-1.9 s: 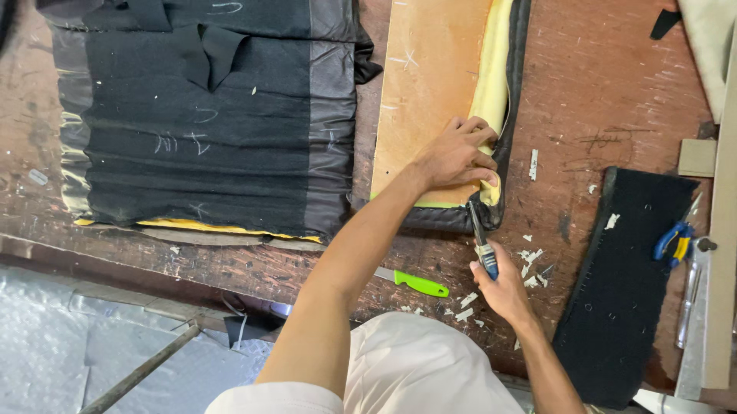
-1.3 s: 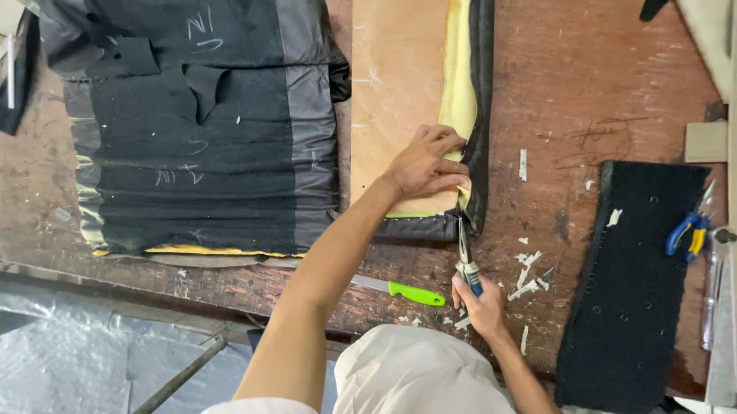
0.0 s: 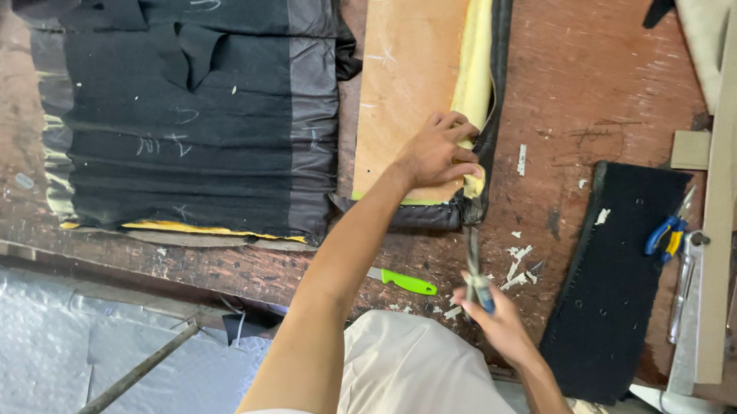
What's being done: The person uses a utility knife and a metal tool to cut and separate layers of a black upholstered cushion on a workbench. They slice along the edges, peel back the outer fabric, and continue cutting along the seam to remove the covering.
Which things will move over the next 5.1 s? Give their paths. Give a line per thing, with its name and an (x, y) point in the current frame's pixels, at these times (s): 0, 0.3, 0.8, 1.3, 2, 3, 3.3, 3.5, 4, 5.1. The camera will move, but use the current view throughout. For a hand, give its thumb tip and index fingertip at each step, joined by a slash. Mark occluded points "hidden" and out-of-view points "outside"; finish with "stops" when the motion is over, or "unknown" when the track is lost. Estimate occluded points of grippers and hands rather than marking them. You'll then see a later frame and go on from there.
black upholstered cushion with plywood back: (428, 92) (429, 92) (429, 98) (427, 94) (416, 96) (426, 86) (428, 70) (429, 64) (427, 67) (428, 74)
long-nose pliers with taped blue-grey handles: (477, 279) (462, 262) (451, 263) (480, 259) (510, 292) (514, 240) (509, 235) (515, 242) (509, 238) (500, 253)
left hand: (477, 176)/(473, 164) (477, 176)/(474, 164) (473, 180)/(470, 168) (485, 171)/(488, 153) (483, 156)/(493, 146) (492, 199)/(483, 197) (505, 185)/(500, 182) (509, 177)/(506, 175) (480, 208)/(480, 195) (471, 197)/(474, 190)
right hand: (466, 305)/(464, 280) (452, 287)/(446, 266) (434, 270)/(438, 290) (467, 264)/(475, 281) (487, 299)/(483, 292) (500, 254)/(501, 237) (499, 241)/(494, 228) (504, 257)/(509, 242) (505, 254)/(510, 235) (492, 271)/(496, 261)

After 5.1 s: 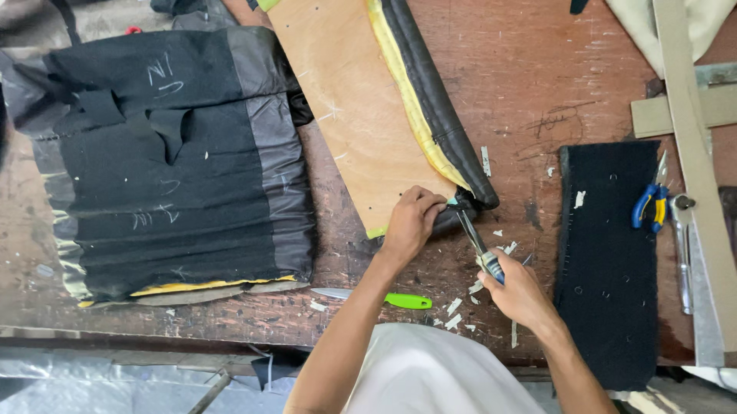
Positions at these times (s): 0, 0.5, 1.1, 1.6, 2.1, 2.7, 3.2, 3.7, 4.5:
long-nose pliers with taped blue-grey handles: (485, 254) (487, 245) (480, 242) (524, 275) (473, 251) (464, 250) (461, 249) (459, 246) (470, 253)
left hand: (442, 206)/(443, 199) (445, 217)/(451, 204) (446, 204)/(446, 195) (433, 185)/(429, 177) (432, 218)/(431, 206) (434, 220)/(435, 208) (424, 134)/(426, 117) (424, 131)/(425, 110) (425, 131)/(424, 111)
right hand: (480, 273)/(484, 262) (484, 266)/(489, 256) (473, 251)/(479, 242) (506, 273)/(511, 258) (462, 271)/(460, 251) (452, 257)/(455, 255) (448, 251)/(457, 254) (445, 250)/(448, 249) (460, 263)/(450, 258)

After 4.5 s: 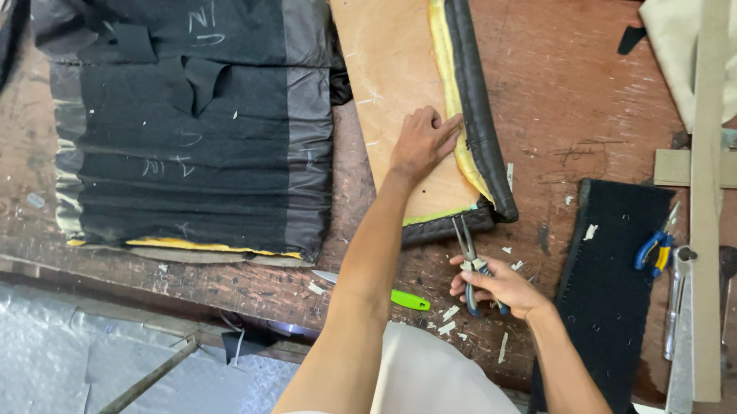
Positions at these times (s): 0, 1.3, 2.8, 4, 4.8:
black upholstered cushion with plywood back: (417, 101) (417, 86) (421, 87) (428, 91) (506, 104)
long-nose pliers with taped blue-grey handles: (474, 265) (524, 318) (457, 265) (490, 298) (518, 321)
left hand: (457, 137)/(461, 117) (459, 202)/(454, 182) (425, 226)/(425, 219) (418, 186)/(405, 168) (478, 194)/(472, 172)
right hand: (464, 273)/(453, 266) (514, 295)/(529, 293) (440, 266)/(441, 259) (473, 301)/(479, 290) (498, 317)/(505, 307)

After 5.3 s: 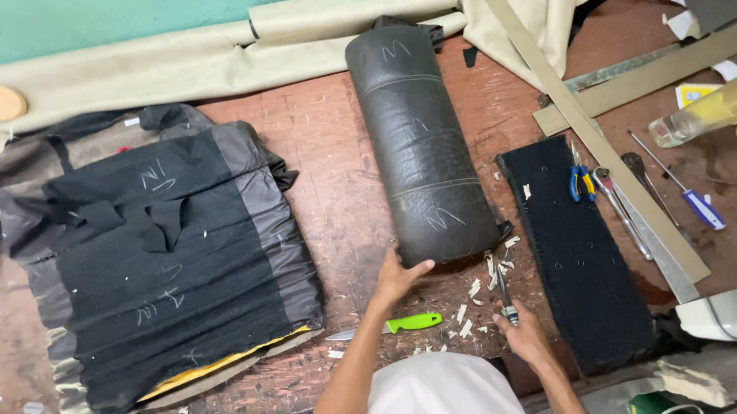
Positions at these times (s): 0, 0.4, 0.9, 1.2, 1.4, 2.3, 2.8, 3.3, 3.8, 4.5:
black upholstered cushion with plywood back: (420, 144) (415, 144) (390, 149) (371, 155) (384, 151) (381, 159) (380, 160) (381, 160) (386, 163) (398, 180)
long-nose pliers with taped blue-grey handles: (508, 307) (527, 309) (565, 299) (566, 287) (565, 287) (550, 286) (550, 287) (554, 288) (563, 287) (568, 289)
left hand: (430, 263)/(397, 243) (423, 249)/(395, 245) (370, 252)/(361, 260) (338, 265)/(316, 259) (385, 245)/(342, 232) (409, 244)/(349, 223) (408, 245)/(348, 223) (408, 245)/(348, 224) (417, 261)/(358, 242) (475, 248)/(470, 229)
right hand: (496, 318)/(498, 305) (518, 321)/(535, 301) (558, 313)/(571, 289) (564, 303)/(570, 278) (561, 300)/(566, 277) (549, 299)/(547, 274) (544, 297)/(544, 271) (548, 292)/(550, 271) (562, 299)/(563, 279) (566, 299)/(567, 278)

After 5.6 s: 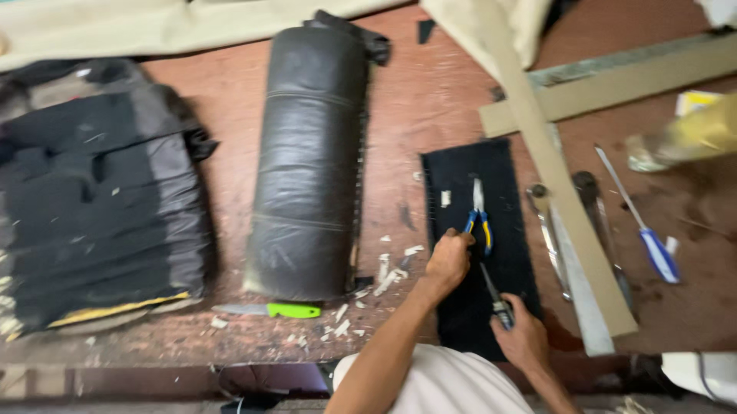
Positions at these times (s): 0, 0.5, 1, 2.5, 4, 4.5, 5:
long-nose pliers with taped blue-grey handles: (500, 306) (499, 308) (504, 306) (498, 304) (477, 289) (482, 291) (480, 295)
green-handled knife: (269, 309) (269, 309) (271, 309) (402, 273) (392, 272) (385, 268) (386, 272)
left hand: (461, 250)/(474, 239) (418, 272)/(426, 259) (310, 333)/(307, 304) (439, 278)/(426, 277) (434, 273)/(424, 270) (427, 266)/(413, 265) (429, 270)/(418, 270)
right hand: (494, 317)/(505, 297) (492, 318)/(504, 297) (496, 317)/(507, 296) (491, 315)/(503, 293) (467, 315)/(476, 270) (471, 320)/(479, 268) (469, 325)/(479, 270)

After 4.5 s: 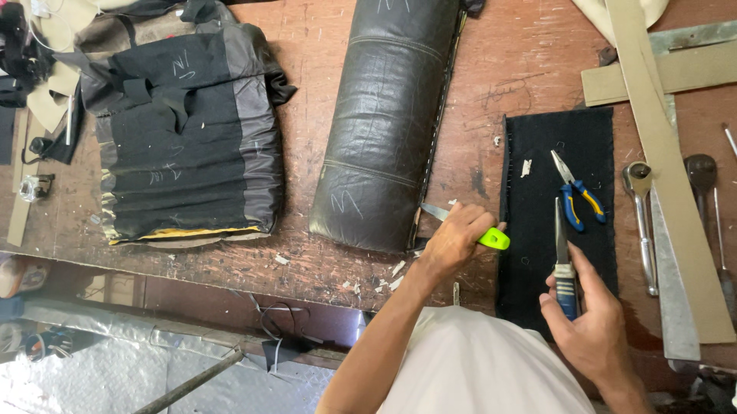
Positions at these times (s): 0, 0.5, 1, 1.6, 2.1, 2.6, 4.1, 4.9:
long-nose pliers with taped blue-grey handles: (564, 268) (563, 270) (568, 272) (563, 271) (562, 271) (559, 272) (538, 260) (552, 262)
right hand: (545, 295)/(564, 243) (546, 300)/(567, 244) (548, 302)/(568, 247) (545, 301)/(564, 245) (544, 300)/(564, 245) (543, 300)/(563, 246) (521, 289)/(547, 227) (537, 291)/(561, 231)

